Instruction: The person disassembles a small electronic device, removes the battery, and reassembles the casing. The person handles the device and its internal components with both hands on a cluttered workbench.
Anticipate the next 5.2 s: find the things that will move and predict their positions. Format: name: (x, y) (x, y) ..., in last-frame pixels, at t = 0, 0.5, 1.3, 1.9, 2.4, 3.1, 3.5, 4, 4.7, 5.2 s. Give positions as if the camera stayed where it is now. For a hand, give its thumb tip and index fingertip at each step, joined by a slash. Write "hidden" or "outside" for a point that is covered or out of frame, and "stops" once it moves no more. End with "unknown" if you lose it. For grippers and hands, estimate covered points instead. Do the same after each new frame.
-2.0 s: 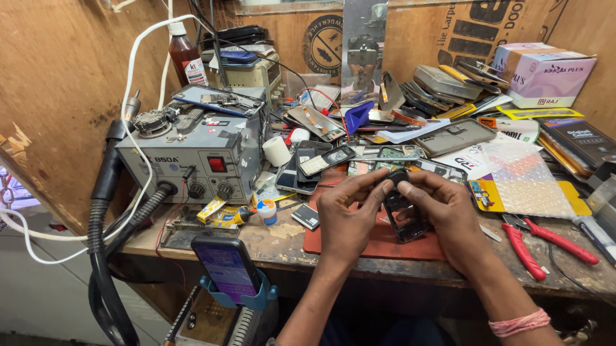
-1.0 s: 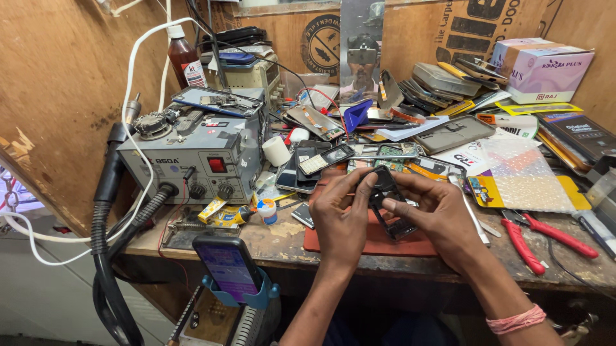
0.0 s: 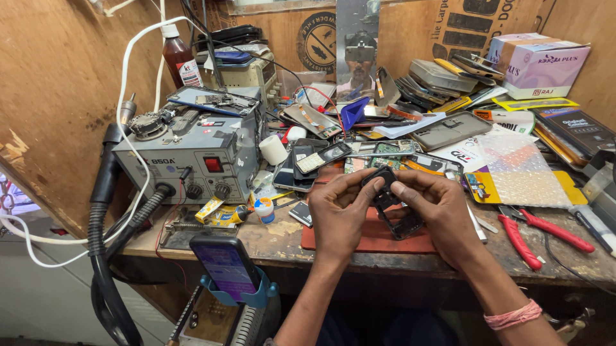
black plastic phone housing frame: (395, 205) (397, 205) (398, 203) (397, 199) (401, 196) (393, 192) (389, 190) (395, 191) (400, 193) (400, 194)
left hand: (379, 181)/(375, 167) (390, 188)/(382, 169) (386, 190)/(385, 167) (386, 187)/(379, 165) (383, 184)/(378, 169) (375, 180)/(369, 165) (369, 178)/(364, 166) (378, 184)/(367, 168) stops
right hand: (398, 188)/(390, 177) (400, 187)/(395, 177) (401, 187)/(395, 180) (402, 187)/(397, 172) (408, 176)/(410, 158) (410, 181)/(412, 163) (420, 175)/(423, 161) (411, 184)/(421, 178) (389, 198)/(392, 177) (385, 202)/(389, 164)

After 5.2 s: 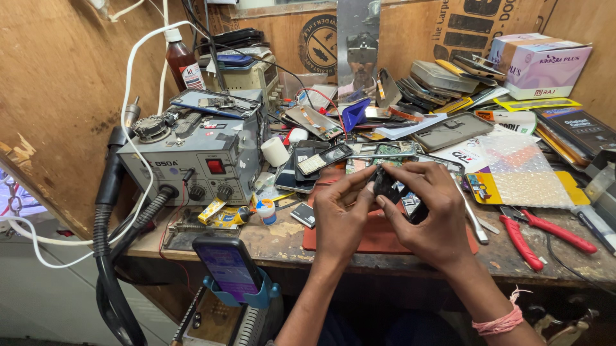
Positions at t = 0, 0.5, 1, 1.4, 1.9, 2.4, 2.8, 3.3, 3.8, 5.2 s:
black plastic phone housing frame: (398, 194) (400, 194) (398, 192) (397, 193) (396, 197) (401, 201) (401, 200) (401, 201) (398, 202) (388, 204)
small black plastic speaker cover: (383, 179) (386, 177) (384, 177) (384, 176) (385, 179) (388, 181) (389, 183) (388, 184) (384, 182) (367, 186)
left hand: (373, 185)/(374, 166) (368, 183)/(374, 168) (370, 182)/(377, 170) (375, 184)/(375, 168) (371, 183)/(374, 168) (376, 182)/(378, 167) (382, 187)/(386, 171) (383, 187)/(385, 169) (367, 179)/(375, 167) (375, 190)/(365, 184)
right hand: (383, 202)/(387, 165) (386, 194)/(402, 164) (382, 196)/(393, 162) (384, 197)/(393, 162) (394, 184)/(397, 161) (399, 182)/(396, 171) (398, 184)/(395, 174) (399, 183)/(395, 172) (396, 186)/(394, 175) (388, 190)/(372, 178)

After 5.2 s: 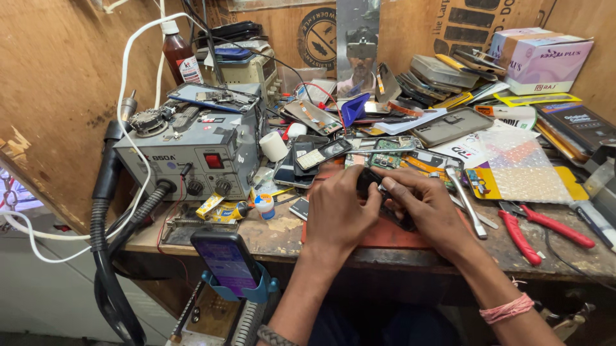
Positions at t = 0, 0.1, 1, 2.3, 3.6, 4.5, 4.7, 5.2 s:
black plastic phone housing frame: (388, 198) (386, 200) (380, 201) (389, 188) (369, 217) stops
small black plastic speaker cover: (367, 181) (363, 186) (357, 188) (339, 187) hidden hidden hidden hidden
phone circuit board with small screen: hidden hidden hidden hidden (413, 191) (409, 187) (406, 186) (385, 192)
small round speaker: hidden hidden hidden hidden (386, 186) (372, 183) (369, 185) (367, 198)
left hand: (374, 184)/(365, 178) (371, 186)/(359, 180) (368, 189)/(356, 182) (355, 166)/(350, 174) (345, 221)/(339, 198) (352, 218)/(339, 198) (348, 213)/(338, 196) (367, 228)/(344, 201)
right hand: (388, 185)/(372, 172) (383, 188)/(368, 174) (379, 190)/(368, 180) (396, 178)/(384, 162) (401, 201)/(430, 193) (397, 194)/(406, 178) (396, 186)/(399, 176) (386, 201)/(391, 184)

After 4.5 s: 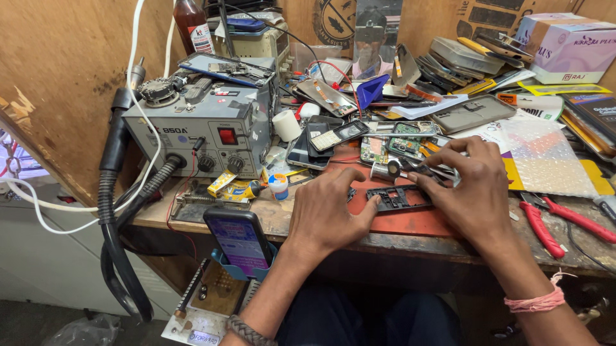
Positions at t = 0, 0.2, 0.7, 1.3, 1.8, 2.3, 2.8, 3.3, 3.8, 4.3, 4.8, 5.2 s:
black plastic phone housing frame: (390, 199) (390, 199) (389, 198) (394, 196) (401, 196) stops
small black plastic speaker cover: hidden hidden hidden (344, 188) (346, 188) (345, 190) (346, 190) (346, 189) (358, 204) stops
phone circuit board with small screen: (433, 173) (430, 171) (408, 176) (409, 183) (411, 185) (410, 187) (409, 185) (410, 190) stops
small round speaker: (394, 167) (391, 168) (387, 182) (376, 186) (375, 189) (376, 189) (375, 190) (375, 191) (380, 196) stops
left hand: (373, 202)/(359, 180) (369, 196)/(360, 178) (389, 212)/(366, 184) (371, 197)/(362, 173) (374, 192)/(370, 179) (377, 191)/(370, 180) (375, 194)/(367, 180) (376, 193)/(359, 191) (389, 206)/(382, 190) (383, 198)/(367, 196) (387, 203)/(384, 191) (382, 201)/(379, 191)
right hand: (420, 179)/(431, 163) (419, 171)/(423, 161) (409, 186)/(414, 168) (403, 201)/(401, 173) (407, 204)/(400, 177) (406, 206)/(401, 180) (407, 202)/(400, 176) (404, 205)/(402, 180) (407, 205)/(405, 183) (406, 201)/(403, 185) (404, 191)/(400, 185) (405, 191)/(398, 186)

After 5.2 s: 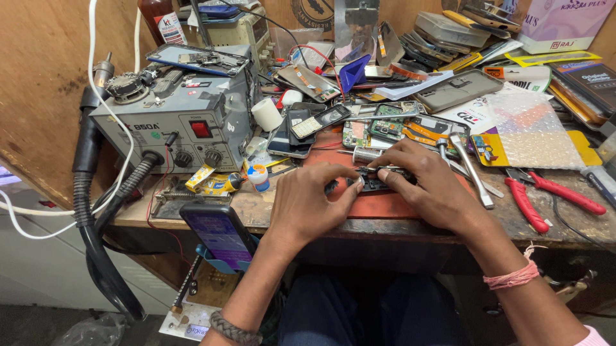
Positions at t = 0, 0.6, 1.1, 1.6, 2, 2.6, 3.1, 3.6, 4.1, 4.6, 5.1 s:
left hand: (357, 186)/(354, 175) (352, 182)/(348, 173) (348, 185)/(351, 178) (359, 182)/(350, 174) (353, 183)/(352, 174) (357, 184)/(354, 174) (358, 185)/(354, 174) (353, 185)/(351, 181) (353, 186)/(353, 173) (345, 176)/(342, 172) (357, 184)/(352, 172)
right hand: (381, 175)/(375, 169) (381, 183)/(368, 168) (381, 183)/(366, 168) (379, 189)/(365, 170) stops

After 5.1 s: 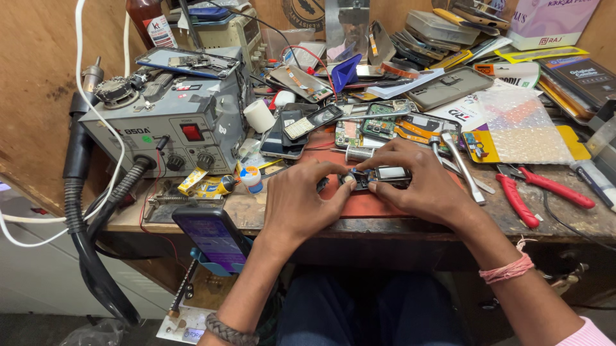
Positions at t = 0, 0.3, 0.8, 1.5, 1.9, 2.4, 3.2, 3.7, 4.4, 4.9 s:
black plastic phone housing frame: (375, 181) (376, 181) (377, 180) (377, 180) (376, 180) (374, 182) (383, 163) stops
small black plastic speaker cover: (321, 183) (324, 182) (327, 183) hidden hidden (313, 179) (355, 157) (358, 155) stops
phone circuit board with small screen: (383, 174) (383, 174) (383, 173) (384, 175) (384, 173) (385, 175) (388, 156) (393, 154) stops
left hand: (349, 184)/(344, 172) (350, 181)/(346, 169) (345, 182)/(344, 177) (360, 183)/(342, 178) (344, 189)/(341, 182) (330, 176)/(323, 172) (354, 163)/(346, 149) (358, 156)/(345, 140) (358, 163)/(347, 147) (359, 164)/(352, 160)
right hand: (372, 190)/(359, 169) (373, 191)/(360, 170) (373, 190)/(360, 169) (371, 191)/(361, 170) (374, 190)/(362, 169) (377, 192)/(364, 170) (377, 177)/(380, 144) (377, 166)/(381, 140) (376, 164)/(386, 139) (377, 164)/(387, 136)

